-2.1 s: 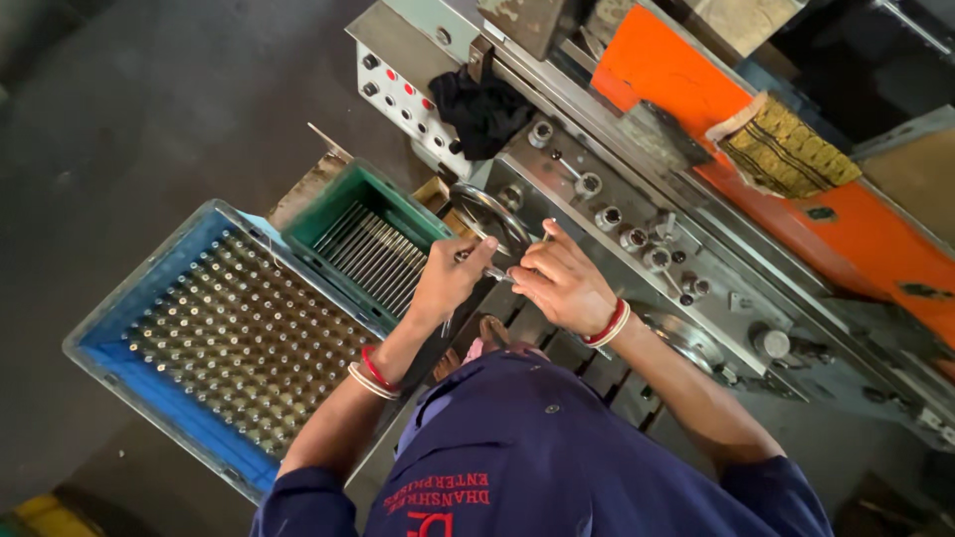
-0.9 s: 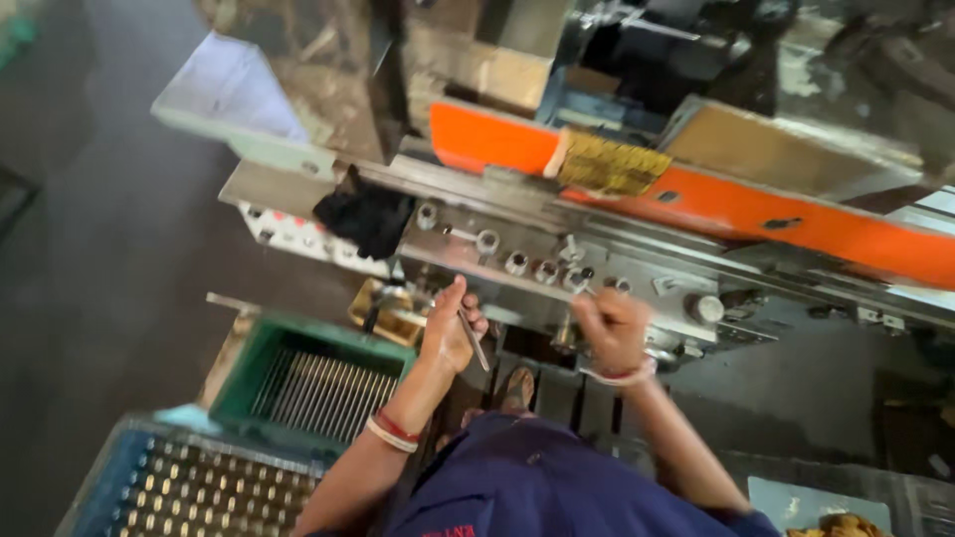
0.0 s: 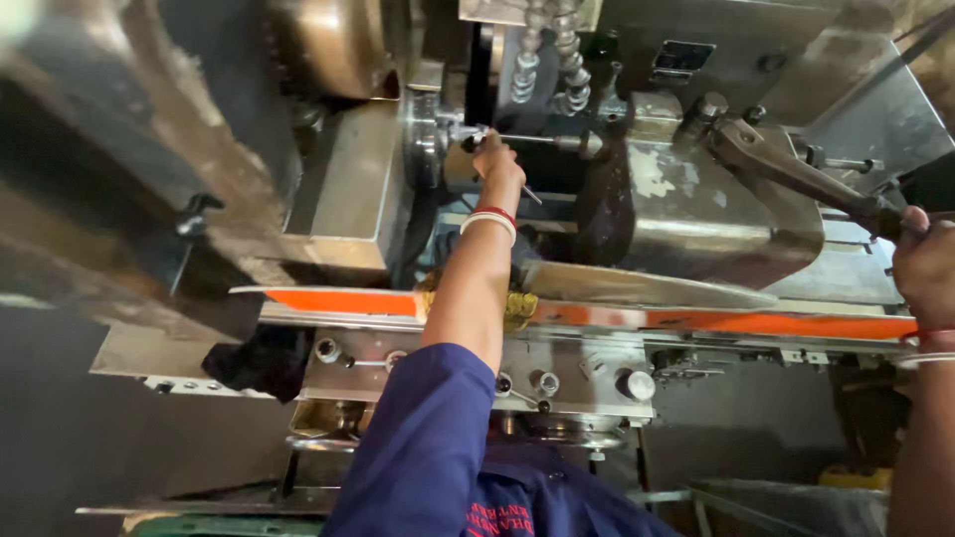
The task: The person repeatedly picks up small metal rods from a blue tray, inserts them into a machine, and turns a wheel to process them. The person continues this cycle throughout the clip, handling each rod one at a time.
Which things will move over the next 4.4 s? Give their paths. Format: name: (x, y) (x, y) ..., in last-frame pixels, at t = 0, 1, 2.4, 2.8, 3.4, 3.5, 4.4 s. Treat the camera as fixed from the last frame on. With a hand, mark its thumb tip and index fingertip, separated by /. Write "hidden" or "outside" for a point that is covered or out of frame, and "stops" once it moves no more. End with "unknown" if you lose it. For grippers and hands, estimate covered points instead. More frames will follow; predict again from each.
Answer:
thin steel rod: (525, 189) (522, 185) (521, 142) hidden hidden hidden hidden
thin steel rod: (528, 139) (495, 169) (521, 163) (407, 194) outside outside hidden
small metal drive clamp: (477, 133) (470, 160) (474, 166) (401, 187) outside outside outside
left hand: (487, 111)/(494, 124) (482, 139)/(495, 139) (497, 137)/(493, 136) (432, 215)/(417, 203) outside outside outside
right hand: (888, 229)/(898, 256) (871, 219)/(880, 251) (897, 345)/(923, 326) (430, 432)/(411, 399) (342, 432)/(335, 412) (307, 481)/(315, 470) outside

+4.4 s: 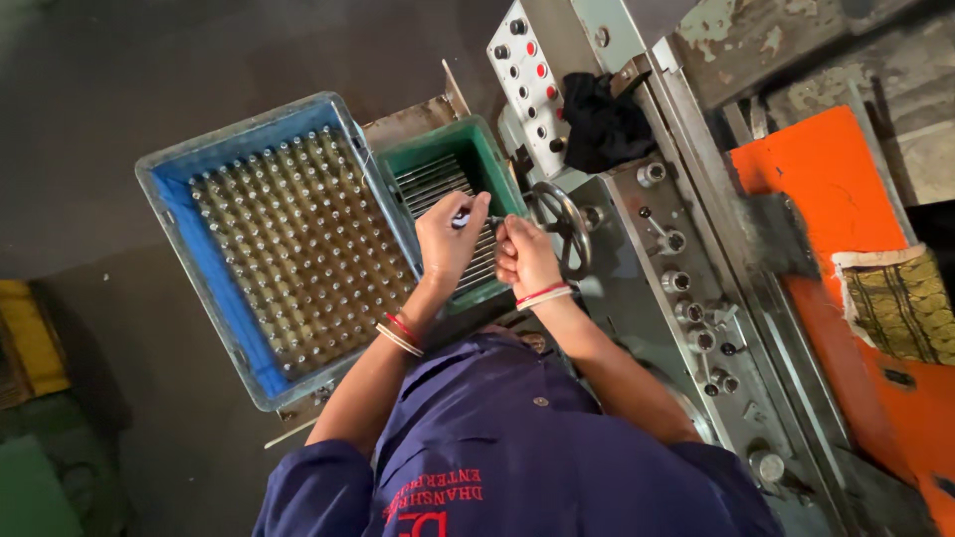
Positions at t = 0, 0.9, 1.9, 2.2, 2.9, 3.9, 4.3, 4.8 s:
thin steel rod: hidden (408, 278) (418, 168) hidden hidden hidden hidden hidden
thin steel rod: hidden hidden hidden (406, 175) (413, 282) (536, 289) (511, 301) (480, 316)
small metal drive clamp: (463, 219) (449, 218) (271, 302) (261, 310) (368, 252) (532, 234) (522, 261) (527, 269)
small metal tightening key: (498, 221) (462, 228) hidden hidden hidden hidden (563, 298) (581, 292)
left hand: (484, 195)/(471, 211) (458, 196)/(453, 220) (264, 307)/(273, 305) (255, 318)/(266, 316) (359, 254)/(374, 256) (545, 233)/(549, 235) (557, 257)/(537, 267) (558, 264)/(538, 289)
right hand: (512, 218)/(507, 237) (459, 239)/(465, 236) (422, 162)/(415, 157) (404, 170)/(401, 163) (418, 287)/(416, 278) (542, 311)/(561, 306) (565, 312)/(568, 303) (561, 315)/(565, 305)

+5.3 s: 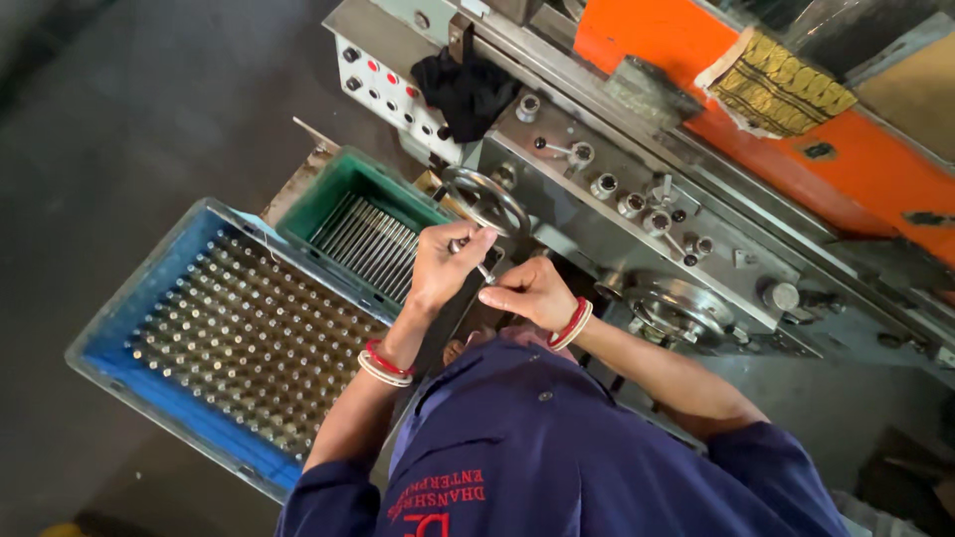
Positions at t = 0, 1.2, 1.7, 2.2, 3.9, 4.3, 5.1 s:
thin steel rod: hidden (474, 223) (732, 18) (817, 75) (833, 55) (854, 52) outside
small metal drive clamp: (460, 246) (493, 158) outside hidden hidden hidden outside
left hand: (489, 231)/(480, 254) (490, 164)/(497, 166) outside outside outside outside outside
right hand: (482, 292)/(501, 307) (721, 342)/(724, 345) outside outside unknown

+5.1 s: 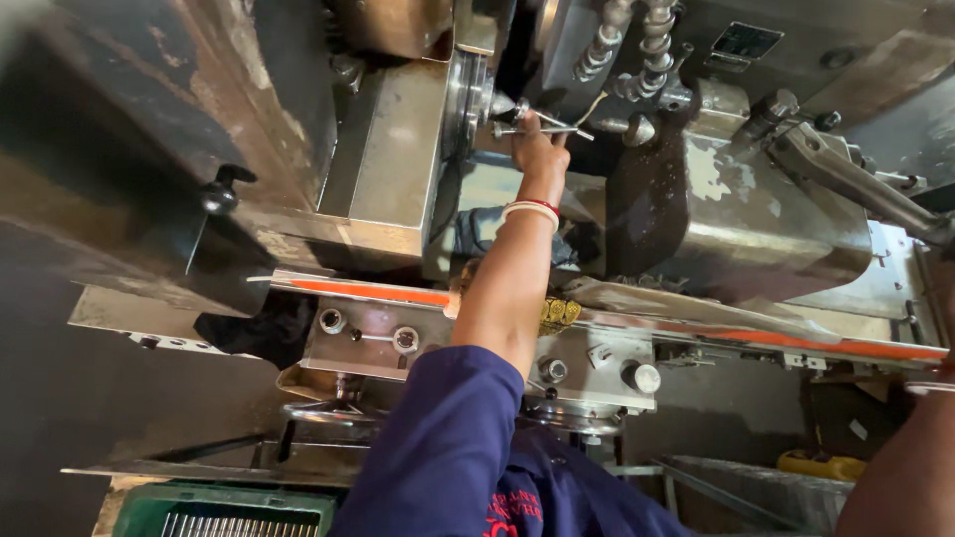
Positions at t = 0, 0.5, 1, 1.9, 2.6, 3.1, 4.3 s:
thin steel rod: (540, 131) (547, 125) (552, 134) outside outside outside hidden
small metal drive clamp: (498, 130) (501, 133) (501, 131) outside outside outside outside
left hand: (525, 100)/(522, 101) (519, 91)/(528, 91) (538, 101)/(536, 97) (176, 495)/(190, 493) outside outside outside
right hand: (933, 250)/(923, 260) (946, 274)/(934, 283) (923, 353)/(913, 315) (356, 390)/(346, 355) (214, 530)/outside outside outside

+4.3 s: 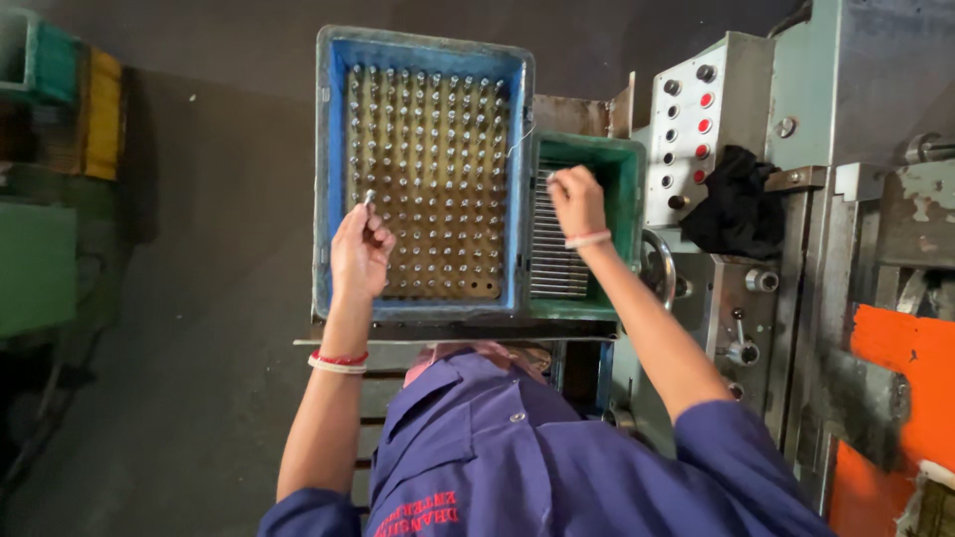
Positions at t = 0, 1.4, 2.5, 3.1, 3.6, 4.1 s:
thin steel rod: (554, 179) (633, 332) (562, 349) (541, 303) (527, 273) (665, 286)
small metal drive clamp: (369, 206) (610, 282) (637, 323) (652, 352) (690, 302) (726, 255)
small metal tightening key: hidden hidden (696, 378) (649, 401) hidden hidden
left hand: (362, 203)/(372, 206) (622, 267)/(627, 284) (665, 337)/(633, 346) (685, 372)/(654, 368) (567, 214)/(563, 223) (729, 257)/(726, 256)
right hand: (543, 182)/(541, 178) (628, 355)/(645, 365) (655, 394)/(663, 391) (634, 404)/(642, 430) (625, 494)/(607, 509) outside

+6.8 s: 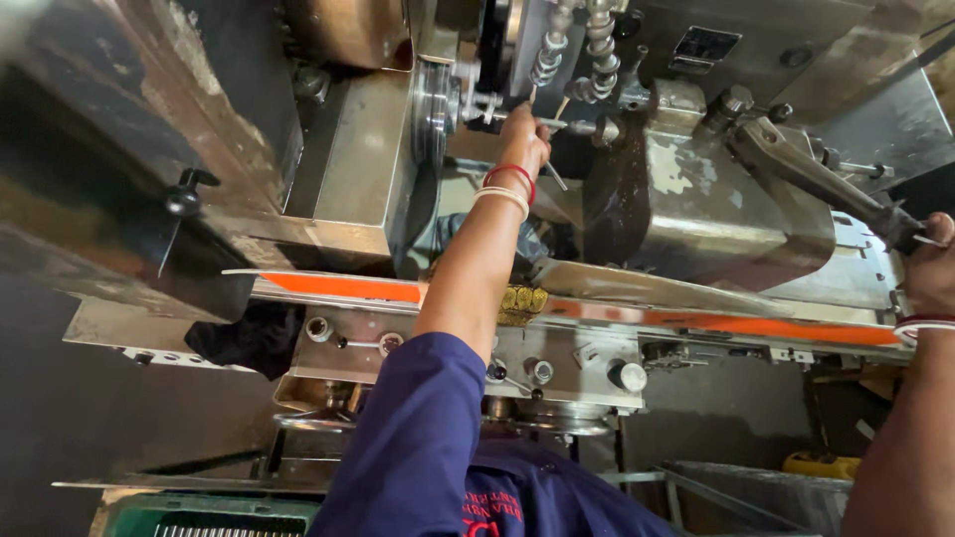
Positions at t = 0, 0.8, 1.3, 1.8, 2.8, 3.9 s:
thin steel rod: (558, 125) (544, 121) (517, 139) (504, 145) (517, 127) (210, 512)
thin steel rod: (554, 173) (545, 179) (560, 168) (537, 163) (543, 119) hidden
small metal drive clamp: (491, 113) (492, 114) (489, 129) (475, 132) (476, 133) (166, 450)
left hand: (527, 89)/(532, 103) (505, 87)/(531, 97) (506, 109)/(517, 105) (500, 108)/(506, 113) (491, 102)/(505, 97) (160, 440)/(170, 442)

